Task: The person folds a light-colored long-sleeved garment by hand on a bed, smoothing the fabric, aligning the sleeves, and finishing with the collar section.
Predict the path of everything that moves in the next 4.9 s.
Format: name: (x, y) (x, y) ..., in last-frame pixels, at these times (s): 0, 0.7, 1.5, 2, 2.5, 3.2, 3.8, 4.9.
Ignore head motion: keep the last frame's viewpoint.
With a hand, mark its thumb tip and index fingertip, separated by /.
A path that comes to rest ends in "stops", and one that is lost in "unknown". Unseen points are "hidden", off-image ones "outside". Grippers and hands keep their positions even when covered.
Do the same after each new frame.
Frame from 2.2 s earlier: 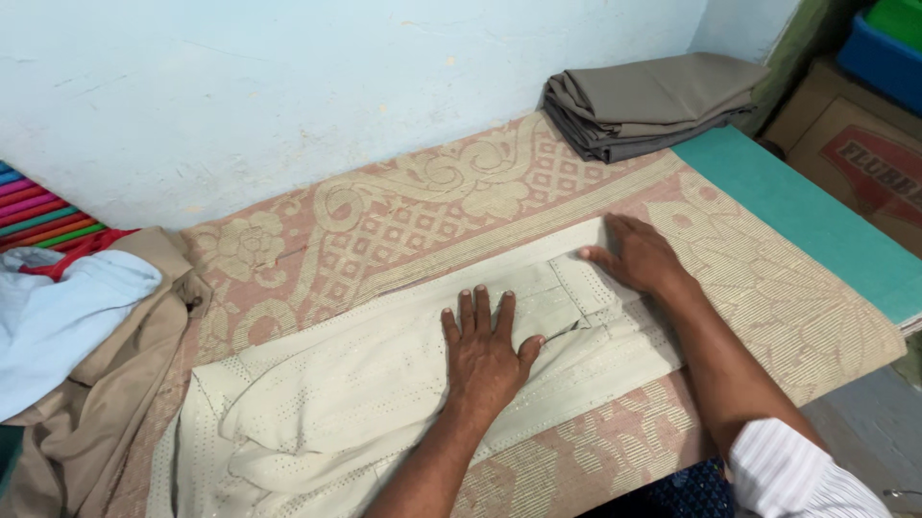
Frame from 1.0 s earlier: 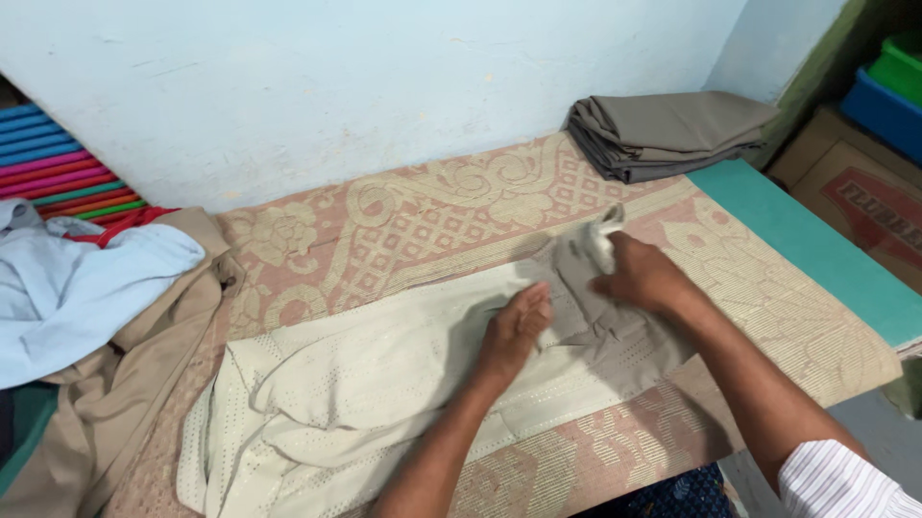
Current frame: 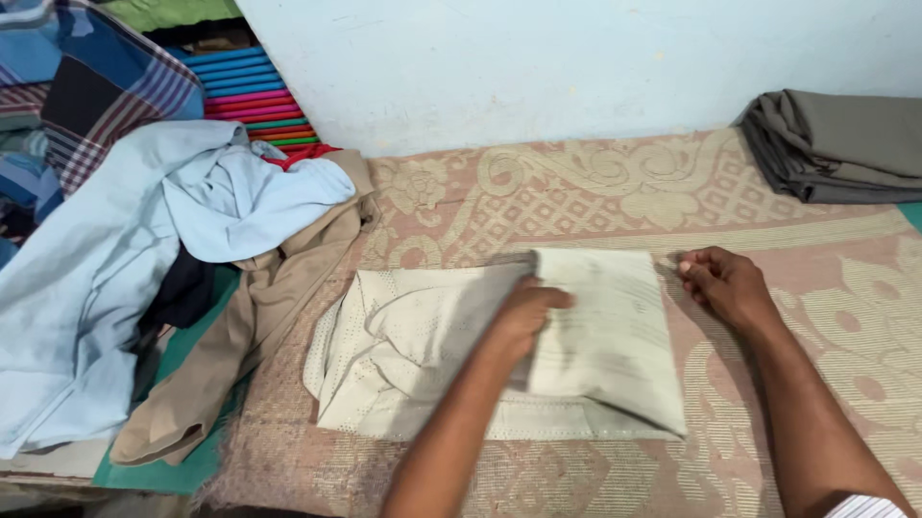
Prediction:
cream button-up shirt: (497, 345) (436, 338) (623, 306) (616, 313) (619, 315) (613, 311) (616, 308) (620, 301)
left hand: (574, 297)/(567, 284) (345, 319)/(343, 306) (513, 292)/(517, 274) (528, 333)/(522, 287) (512, 302)/(469, 267) (500, 254)/(499, 239) (624, 289)/(587, 247) (611, 392)/(621, 275)
right hand: (685, 263)/(682, 264) (615, 298)/(609, 297) (726, 270)/(728, 271) (662, 299)/(682, 241) (650, 315)/(670, 245) (643, 297)/(678, 235) (644, 293)/(682, 239) (691, 261)/(740, 231)

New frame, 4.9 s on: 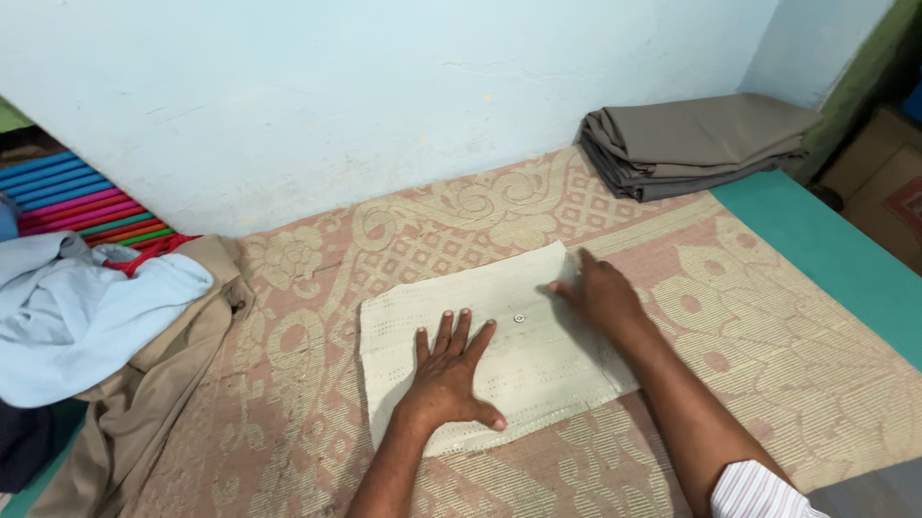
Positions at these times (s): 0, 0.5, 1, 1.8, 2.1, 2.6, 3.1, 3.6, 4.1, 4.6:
cream button-up shirt: (493, 345) (502, 337) (455, 311) (495, 319) (492, 319) (499, 339) (506, 352) (506, 354) (500, 361) (499, 362)
left hand: (500, 441)/(487, 321) (492, 371)/(493, 375) (430, 315)/(428, 312) (344, 321)/(337, 325) (393, 334)/(369, 325) (387, 362)/(370, 345) (380, 301)/(380, 293) (408, 296)/(408, 286) (396, 307)/(398, 311) (391, 302)/(387, 299)
right hand: (543, 293)/(579, 254) (558, 288)/(560, 267) (551, 323)/(543, 313) (582, 269)/(588, 274) (555, 280)/(563, 264) (577, 310)/(578, 278) (560, 264)/(555, 246) (561, 254)/(553, 244) (558, 256)/(551, 248) (571, 248)/(583, 250)

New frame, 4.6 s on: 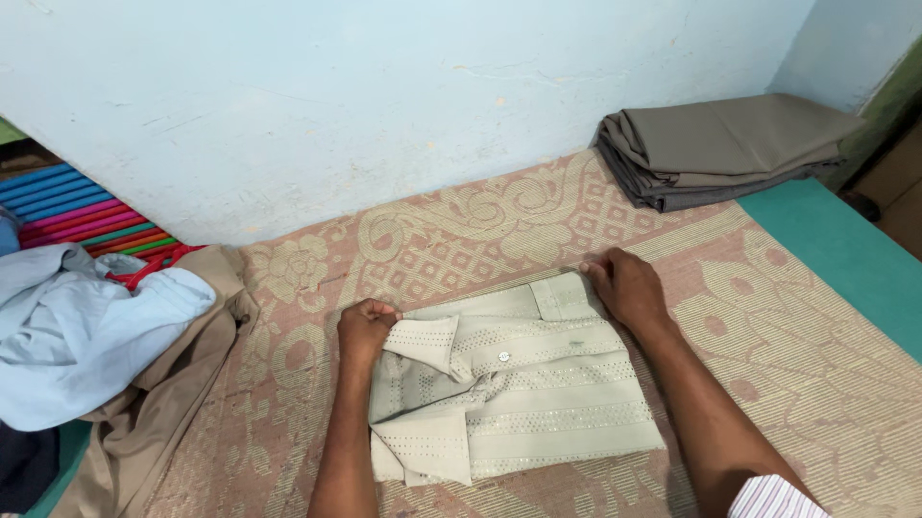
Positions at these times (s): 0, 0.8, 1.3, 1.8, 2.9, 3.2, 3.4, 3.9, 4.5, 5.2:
cream button-up shirt: (507, 381) (509, 373) (510, 372) (509, 366) (509, 364) (510, 365) (510, 367) (503, 359) (496, 361) (506, 362)
left hand: (397, 315)/(392, 312) (398, 305)/(390, 305) (435, 484)/(429, 457) (402, 467)/(408, 457) (452, 379)/(440, 323) (463, 370)/(477, 355) (462, 381)/(467, 365) (475, 384)/(472, 360) (472, 386)/(471, 361) (467, 382)/(466, 362)
right hand: (583, 265)/(597, 265) (538, 319)/(558, 282) (534, 321)/(550, 280) (529, 320)/(549, 279) (539, 449)/(511, 329) (528, 429)/(509, 324) (559, 307)/(602, 273) (579, 273)/(589, 260) (620, 409)/(608, 371) (647, 378)/(645, 349)

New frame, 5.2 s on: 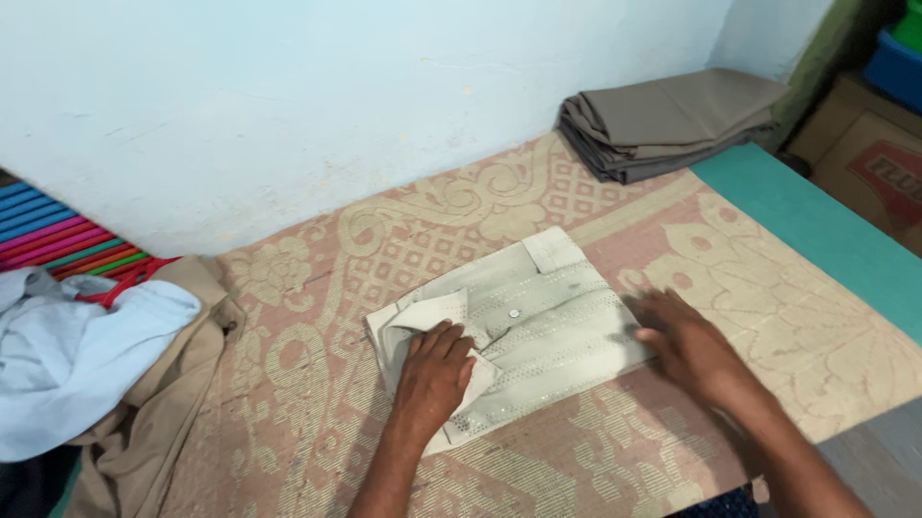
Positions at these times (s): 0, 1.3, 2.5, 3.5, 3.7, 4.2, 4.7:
left hand: (471, 358)/(468, 339) (385, 332)/(376, 312) (466, 358)/(477, 345) (461, 357)/(478, 329) (485, 342)/(477, 315) (487, 306)/(451, 272) (490, 312)/(452, 285)
right hand: (641, 335)/(634, 309) (505, 299)/(514, 252) (502, 299)/(516, 252) (537, 276)/(535, 244) (498, 328)/(497, 266) (511, 318)/(522, 247) (523, 276)/(557, 227)

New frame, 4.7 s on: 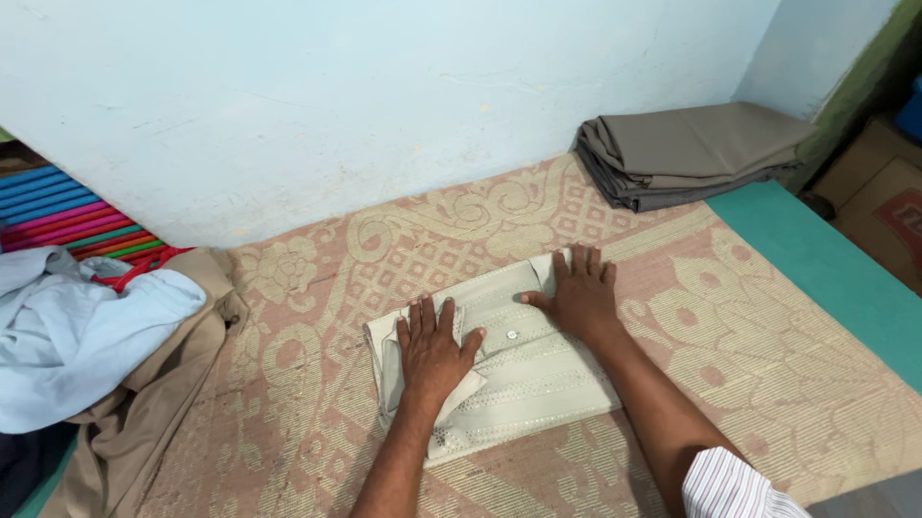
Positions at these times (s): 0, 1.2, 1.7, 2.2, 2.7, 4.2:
cream button-up shirt: (493, 357) (496, 355) (490, 350) (436, 369) (425, 375) (501, 358)
left hand: (481, 332)/(447, 301) (469, 330)/(439, 303) (515, 364)/(500, 319) (401, 310)/(423, 328) (405, 328)/(406, 314) (374, 320)/(364, 323)
right hand: (518, 298)/(557, 251) (595, 330)/(623, 331) (566, 300)/(577, 300) (423, 354)/(431, 341) (414, 395)/(419, 326) (538, 349)/(547, 286)

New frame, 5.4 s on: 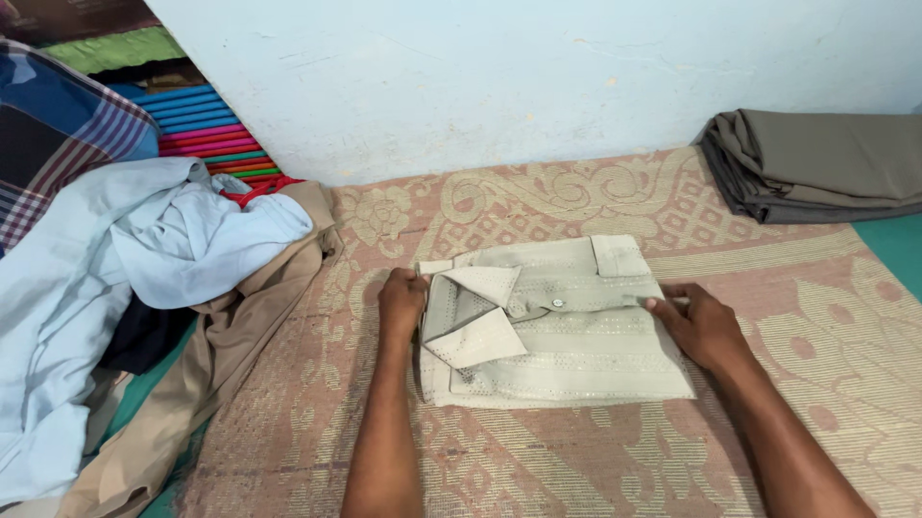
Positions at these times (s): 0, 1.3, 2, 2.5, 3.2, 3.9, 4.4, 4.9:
left hand: (423, 276)/(414, 278) (451, 388)/(457, 369) (458, 403)/(471, 383) (446, 422)/(461, 408) (494, 331)/(518, 295) (515, 335)/(517, 314) (581, 324)/(546, 283) (581, 321)/(548, 276)
right hand: (650, 305)/(672, 295) (644, 318)/(679, 292) (608, 347)/(637, 274) (605, 367)/(617, 291) (604, 366)/(615, 289) (600, 365)/(612, 291) (599, 367)/(611, 291) (579, 385)/(595, 297)

